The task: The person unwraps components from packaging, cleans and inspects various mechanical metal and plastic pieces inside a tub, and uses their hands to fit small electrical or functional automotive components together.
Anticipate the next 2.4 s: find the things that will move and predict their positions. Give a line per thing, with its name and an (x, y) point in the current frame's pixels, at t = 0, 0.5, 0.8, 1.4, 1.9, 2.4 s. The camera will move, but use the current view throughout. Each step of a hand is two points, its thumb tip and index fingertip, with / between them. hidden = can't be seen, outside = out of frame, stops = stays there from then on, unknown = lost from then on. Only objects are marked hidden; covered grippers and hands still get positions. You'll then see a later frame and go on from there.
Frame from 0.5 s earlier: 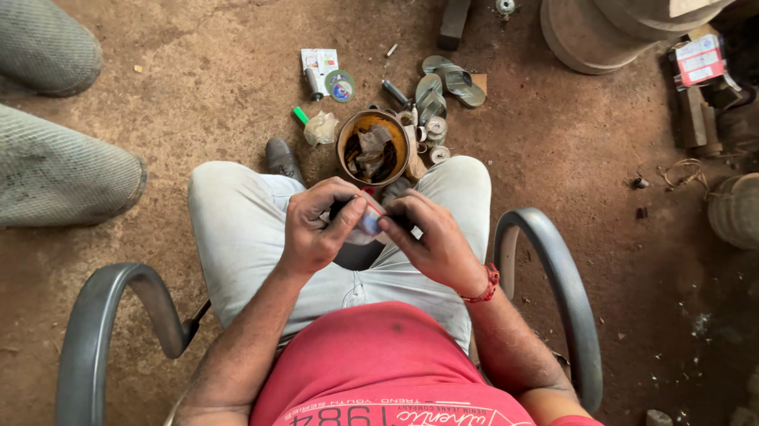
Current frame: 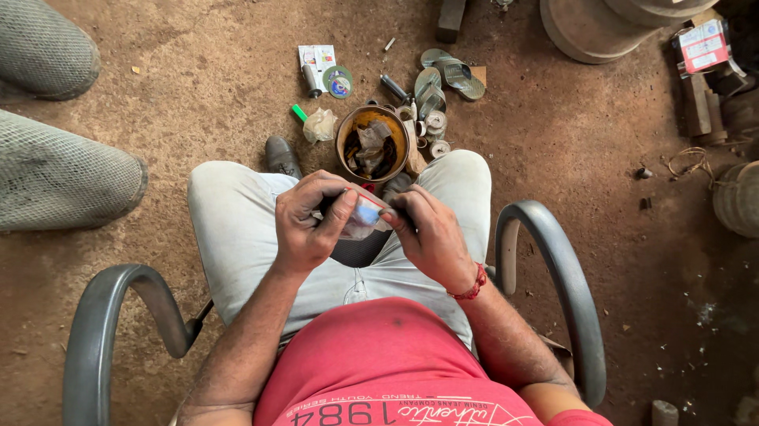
small clear zip bag with blue part: (365, 215) (358, 214) (356, 212) (367, 227) (365, 220) (352, 204)
left hand: (352, 192)/(354, 194) (342, 187)/(343, 192) (342, 184)/(347, 188) (364, 198)/(365, 208) (356, 191)/(362, 198) (341, 173)/(343, 178)
right hand: (384, 215)/(395, 206) (390, 223)/(389, 209) (385, 222)/(384, 208) (374, 225)/(382, 218) (374, 220)/(378, 210) (370, 217)/(382, 207)

